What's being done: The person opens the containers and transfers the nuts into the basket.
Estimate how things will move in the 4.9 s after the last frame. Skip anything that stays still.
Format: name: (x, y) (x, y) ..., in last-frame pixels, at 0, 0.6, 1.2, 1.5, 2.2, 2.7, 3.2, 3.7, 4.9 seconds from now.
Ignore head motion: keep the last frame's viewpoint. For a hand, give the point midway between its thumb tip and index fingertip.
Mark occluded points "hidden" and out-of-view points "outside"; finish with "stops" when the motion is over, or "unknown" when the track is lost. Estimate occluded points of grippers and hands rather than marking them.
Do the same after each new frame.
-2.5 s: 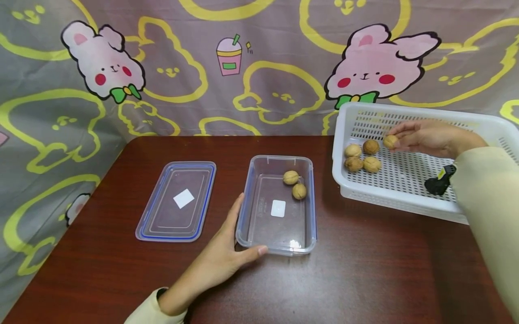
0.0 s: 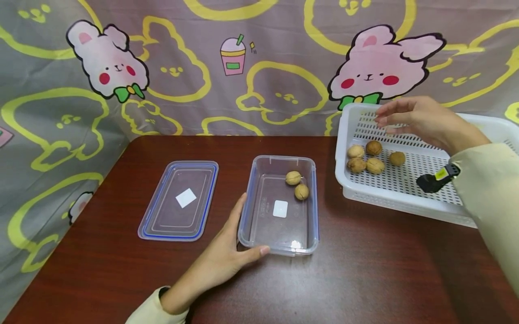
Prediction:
light brown walnut: (294, 178) (294, 178) (294, 178) (294, 178) (278, 187) (268, 189) (261, 192) (261, 193) (292, 172)
right hand: (376, 115) (339, 120) (289, 158) (285, 164) (277, 176) (266, 188) (262, 190) (259, 193) (290, 172)

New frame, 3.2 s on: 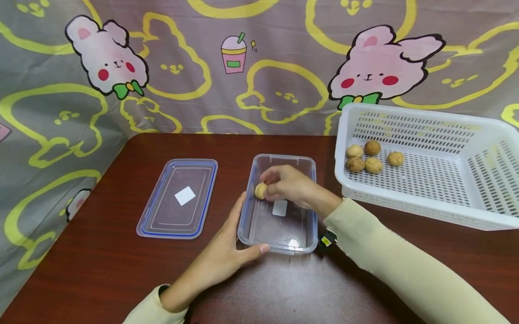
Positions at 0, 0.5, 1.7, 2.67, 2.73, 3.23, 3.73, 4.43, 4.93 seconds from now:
light brown walnut: (261, 191) (261, 192) (293, 170) (393, 152) (394, 154) (394, 162) (393, 169) (392, 174) (386, 177)
right hand: (262, 189) (258, 191) (291, 171) (389, 150) (391, 151) (392, 159) (389, 167) (391, 172) unknown

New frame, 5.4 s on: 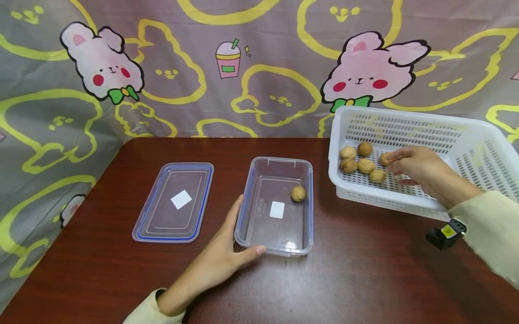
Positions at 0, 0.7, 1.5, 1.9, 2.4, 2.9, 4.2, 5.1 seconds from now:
light brown walnut: (298, 193) (298, 193) (298, 193) (298, 193) (298, 193) (286, 193) (272, 189) (274, 183)

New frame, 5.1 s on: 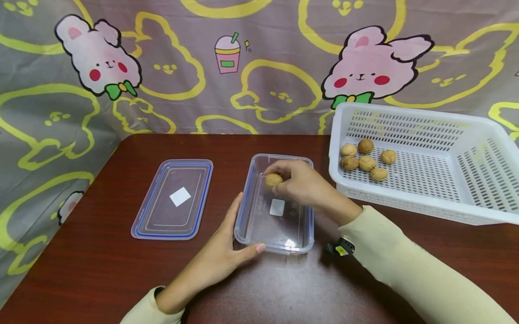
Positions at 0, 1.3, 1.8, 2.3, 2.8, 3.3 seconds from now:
light brown walnut: (274, 181) (398, 123) (414, 119) (412, 135) (408, 153) (406, 163)
right hand: (269, 183) (395, 118) (414, 114) (411, 131) (408, 149) (405, 158)

